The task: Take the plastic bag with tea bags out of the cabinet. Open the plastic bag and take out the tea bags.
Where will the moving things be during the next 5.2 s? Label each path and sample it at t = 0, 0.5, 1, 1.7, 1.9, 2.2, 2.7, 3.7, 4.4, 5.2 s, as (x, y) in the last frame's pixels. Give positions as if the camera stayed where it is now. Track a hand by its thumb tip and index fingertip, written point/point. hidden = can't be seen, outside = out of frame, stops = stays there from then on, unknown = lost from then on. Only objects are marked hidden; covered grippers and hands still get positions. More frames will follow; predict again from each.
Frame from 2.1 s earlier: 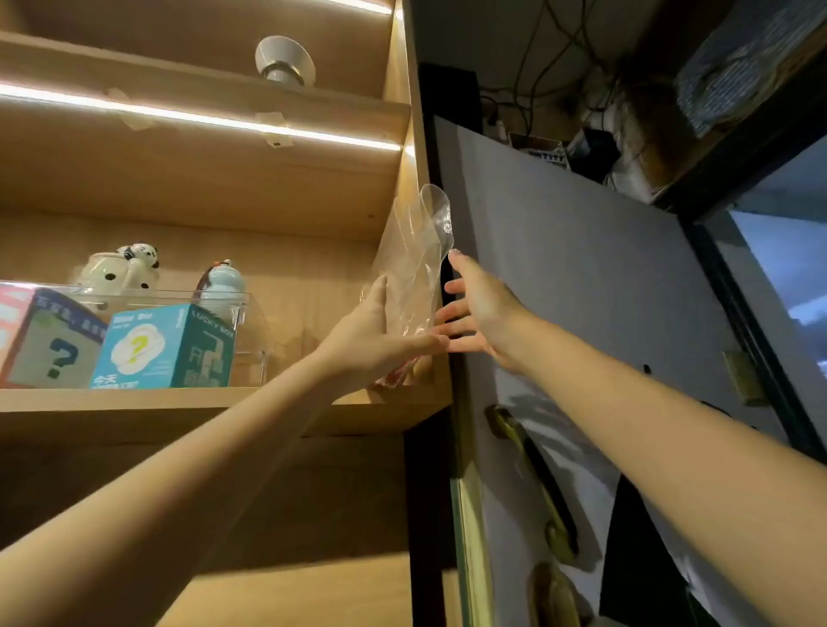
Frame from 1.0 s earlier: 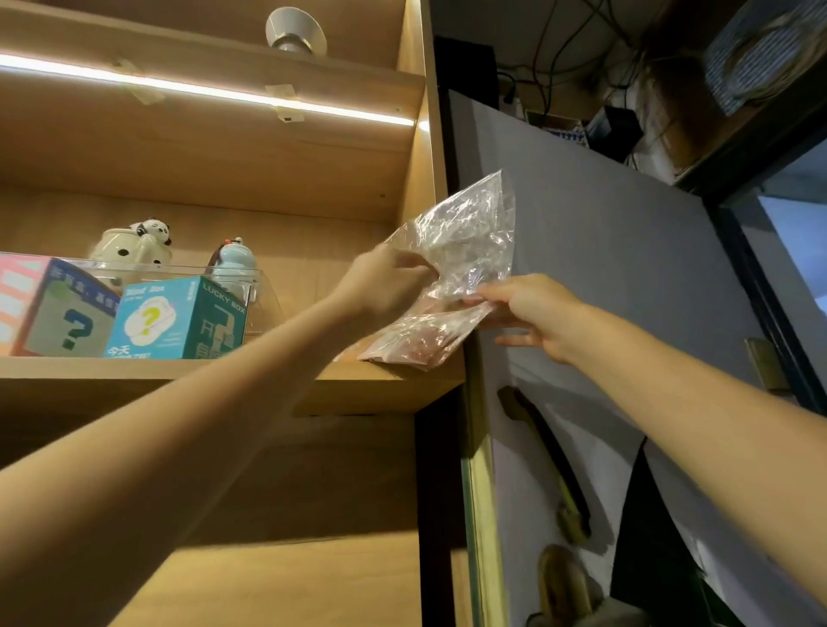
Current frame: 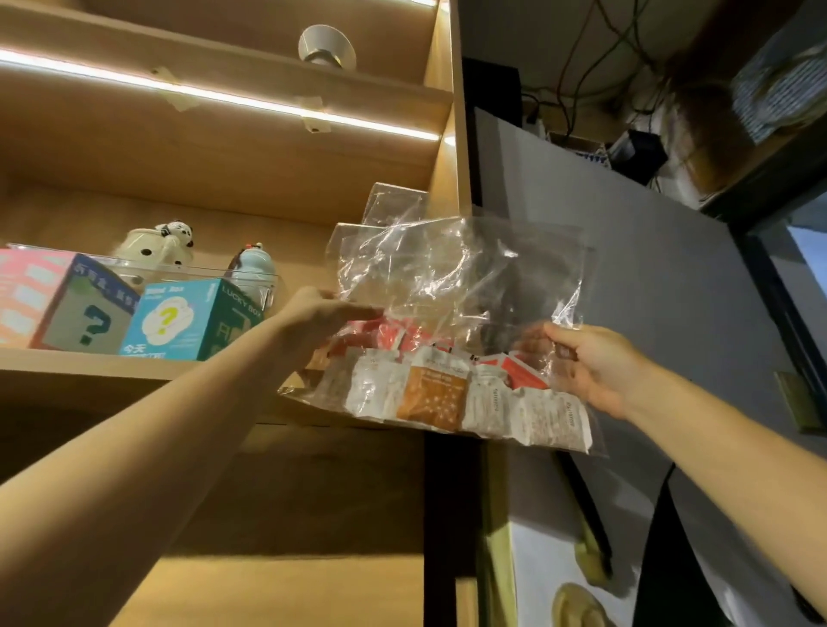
clear plastic bag for white tea bags: (452, 330) (469, 316) outside hidden hidden hidden hidden hidden hidden hidden
clear plastic bag with red tea bags: (446, 304) (440, 294) (468, 607) hidden hidden hidden hidden hidden hidden hidden
bunch of white and brown tea bags: (446, 398) (462, 406) outside hidden hidden hidden hidden hidden hidden hidden
left hand: (385, 306)/(369, 311) (375, 285)/(375, 301) outside unknown
right hand: (538, 330)/(516, 336) (565, 317)/(540, 323) outside unknown

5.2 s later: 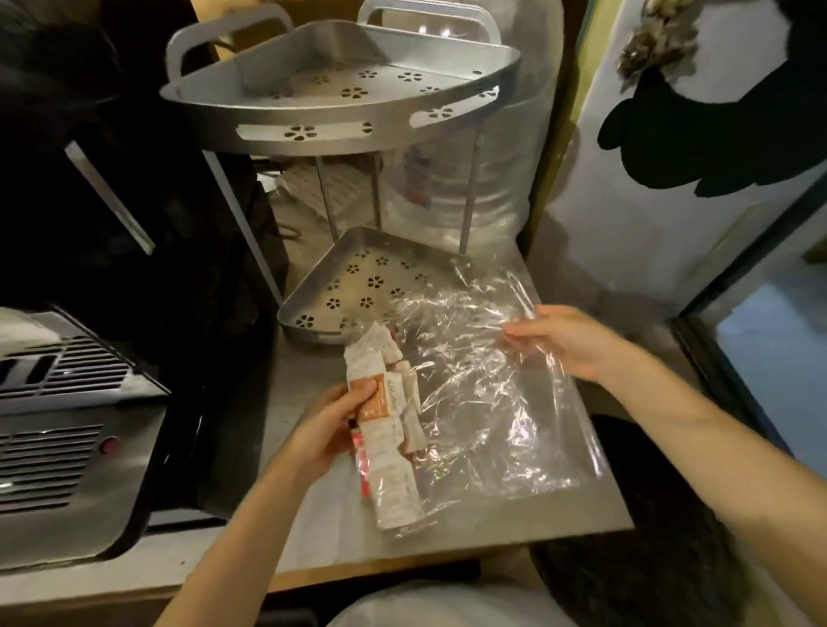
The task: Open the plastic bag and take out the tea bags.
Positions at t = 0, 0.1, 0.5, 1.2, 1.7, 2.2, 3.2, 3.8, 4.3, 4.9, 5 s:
clear plastic bag for white tea bags: (465, 407) (447, 419) (432, 440) (438, 443) (442, 449) (453, 455) (441, 444) (436, 438) (437, 441) (446, 438) (446, 438)
clear plastic bag with red tea bags: (452, 414) (435, 426) (413, 448) (418, 456) (417, 450) (421, 449) (406, 442) (401, 440) (401, 440) (405, 447) (405, 447)
empty clear plastic bag: hidden hidden hidden hidden hidden (502, 449) (510, 427) (510, 439) (550, 407) (629, 441) (630, 463)
bunch of white and brown tea bags: (385, 420) (375, 431) (370, 446) (372, 475) (362, 427) (379, 424) (376, 430) stops
left hand: (379, 384)/(386, 384) (371, 396)/(368, 392) (369, 410)/(354, 400) (425, 352)/(410, 311) (451, 371)/(428, 331) (469, 383)/(450, 340) (491, 445)/(472, 406) (480, 461)/(483, 425) (484, 477)/(478, 426) (489, 486)/(479, 426) (492, 481)/(479, 425)
right hand: (502, 335)/(500, 331) (494, 360)/(495, 356) (482, 390)/(512, 394) (470, 332)/(475, 294) (445, 343)/(439, 318) (470, 361)/(465, 352) (506, 327)/(505, 323) (484, 417)/(485, 436) (578, 413)/(569, 419) (608, 401)/(619, 369) (591, 385)/(595, 349)

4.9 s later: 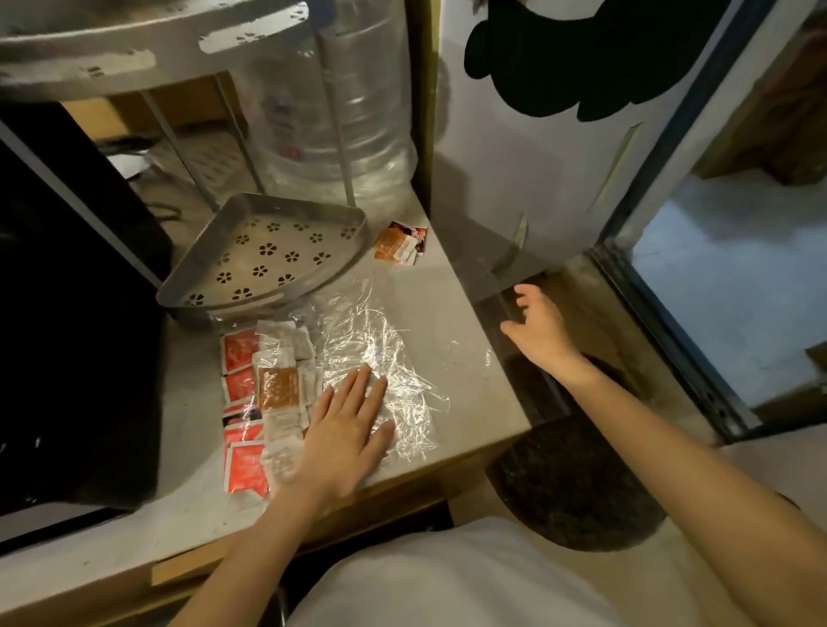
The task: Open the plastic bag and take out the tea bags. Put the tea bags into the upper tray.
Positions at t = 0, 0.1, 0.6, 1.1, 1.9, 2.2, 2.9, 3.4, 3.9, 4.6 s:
clear plastic bag for white tea bags: (342, 388) (342, 388) (339, 400) (338, 399) (319, 392) (323, 398) (306, 408) (290, 340) (166, 29) hidden
empty clear plastic bag: (523, 356) (527, 375) hidden hidden hidden hidden hidden hidden hidden hidden
bunch of white and brown tea bags: (282, 394) (282, 394) (285, 388) (287, 396) (290, 368) (298, 366) (292, 373) (267, 291) outside hidden
left hand: (390, 421)/(381, 369) (390, 414)/(382, 368) (292, 417)/(264, 391) (301, 450)/(261, 427) (223, 389)/(222, 361) (232, 386)/(180, 371) (223, 375)/(229, 373) (224, 309)/(182, 273) outside unknown
right hand: (504, 323)/(512, 292) (484, 310)/(485, 277) (315, 336)/(307, 294) (286, 382)/(274, 303) (331, 337)/(330, 317) (331, 340)/(333, 333) (318, 357)/(320, 346) (284, 273)/(295, 261) outside unknown

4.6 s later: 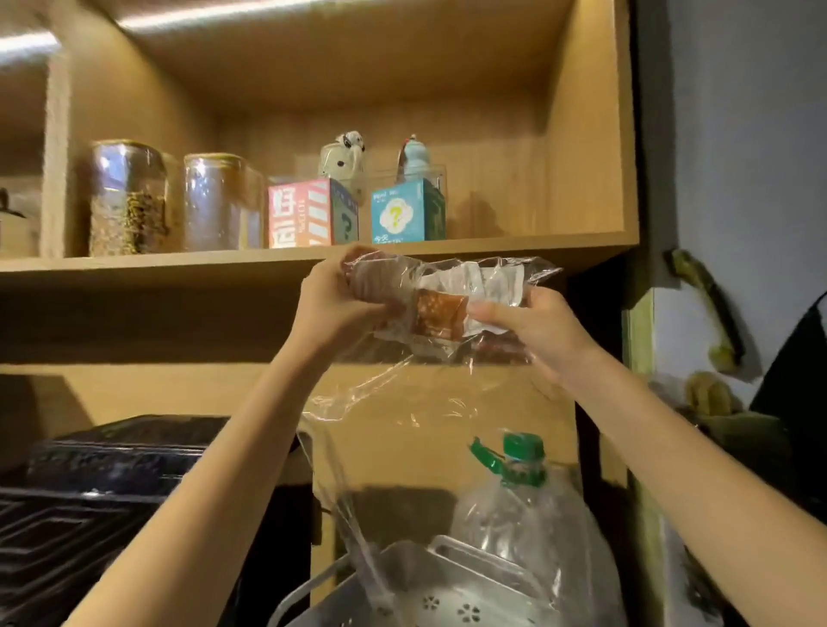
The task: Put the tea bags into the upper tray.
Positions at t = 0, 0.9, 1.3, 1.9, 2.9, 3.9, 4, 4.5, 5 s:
clear plastic bag for white tea bags: (433, 349) (415, 541) (416, 611) (412, 593) (424, 565) (419, 486) (419, 501) (426, 537) (428, 520)
bunch of white and brown tea bags: (439, 300) (416, 516) (415, 608) (413, 602) outside (411, 582) (408, 594) (423, 617) (411, 608)
left hand: (402, 312)/(391, 264) (384, 499)/(376, 458) (386, 596)/(375, 535) (330, 519)/(342, 520) (366, 548)/(355, 526) (335, 491)/(337, 483) (339, 493)/(340, 483) (357, 566)/(352, 546) (348, 540)/(357, 552)
right hand: (467, 308)/(471, 294) (445, 496)/(461, 486) (448, 578)/(466, 565) (500, 531)/(496, 525) (522, 512)/(520, 510) (530, 494)/(524, 483) (524, 499)/(518, 488) (526, 519)/(526, 513) (524, 568)/(518, 551)

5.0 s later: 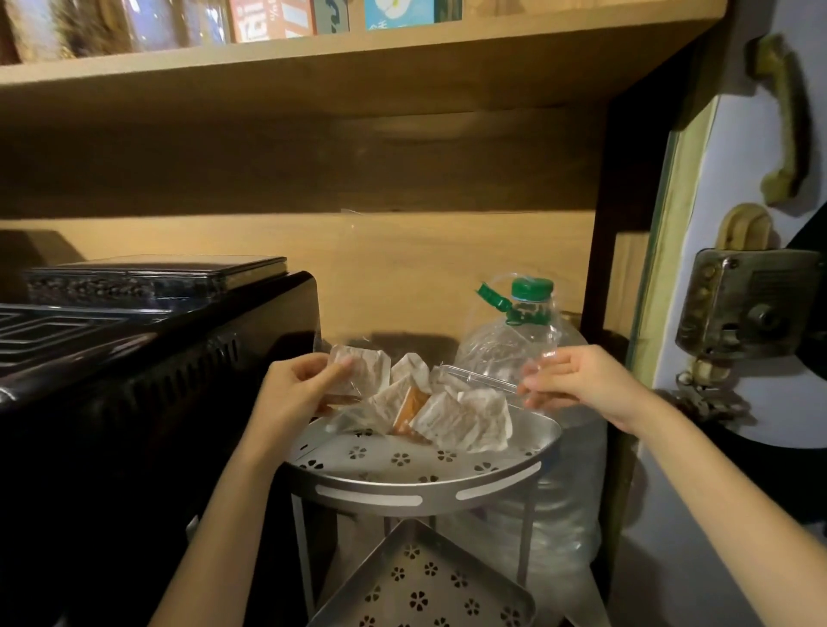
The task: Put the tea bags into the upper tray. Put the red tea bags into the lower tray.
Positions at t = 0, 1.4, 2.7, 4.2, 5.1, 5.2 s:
clear plastic bag for white tea bags: (433, 343) (450, 263) (483, 213) outside outside outside
bunch of white and brown tea bags: (416, 405) (431, 457) stops
left hand: (355, 356)/(365, 366) (349, 239)/(359, 240) (351, 206)/(361, 203) outside outside outside
right hand: (523, 383)/(518, 371) (521, 290)/(518, 277) (569, 193)/(557, 194) outside outside outside

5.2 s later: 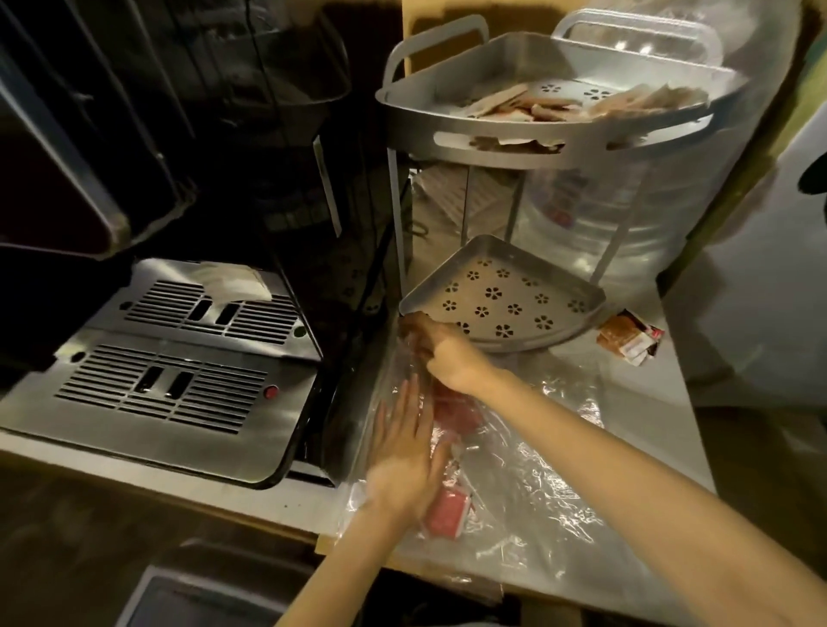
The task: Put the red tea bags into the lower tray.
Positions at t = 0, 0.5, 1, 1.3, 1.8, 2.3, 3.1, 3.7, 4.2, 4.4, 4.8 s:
clear plastic bag for white tea bags: (433, 472) (447, 460) (439, 458) (437, 458) (426, 452) (435, 472) stops
clear plastic bag with red tea bags: (507, 459) (507, 459) (507, 459) (518, 463) (589, 445) (584, 368) (582, 441) (563, 467) (555, 461) (564, 457) (562, 458)
left hand: (448, 427)/(430, 381) (442, 415)/(417, 375) (459, 407)/(454, 361) (471, 412)/(455, 372) (466, 417)/(450, 377) (479, 387)/(503, 410) (514, 406)/(502, 367) (514, 400)/(516, 369) (505, 447)/(495, 424) (570, 463)/(559, 423) (569, 444)/(565, 416)
right hand: (430, 358)/(401, 323) (535, 383)/(519, 363) (569, 421)/(614, 400) (564, 428)/(562, 428) (586, 363)/(580, 363) (614, 299)/(616, 302) (669, 469)/(655, 465) (709, 501)/(703, 499) (654, 434)/(675, 417) (655, 438)/(671, 415) (662, 449)/(671, 430)

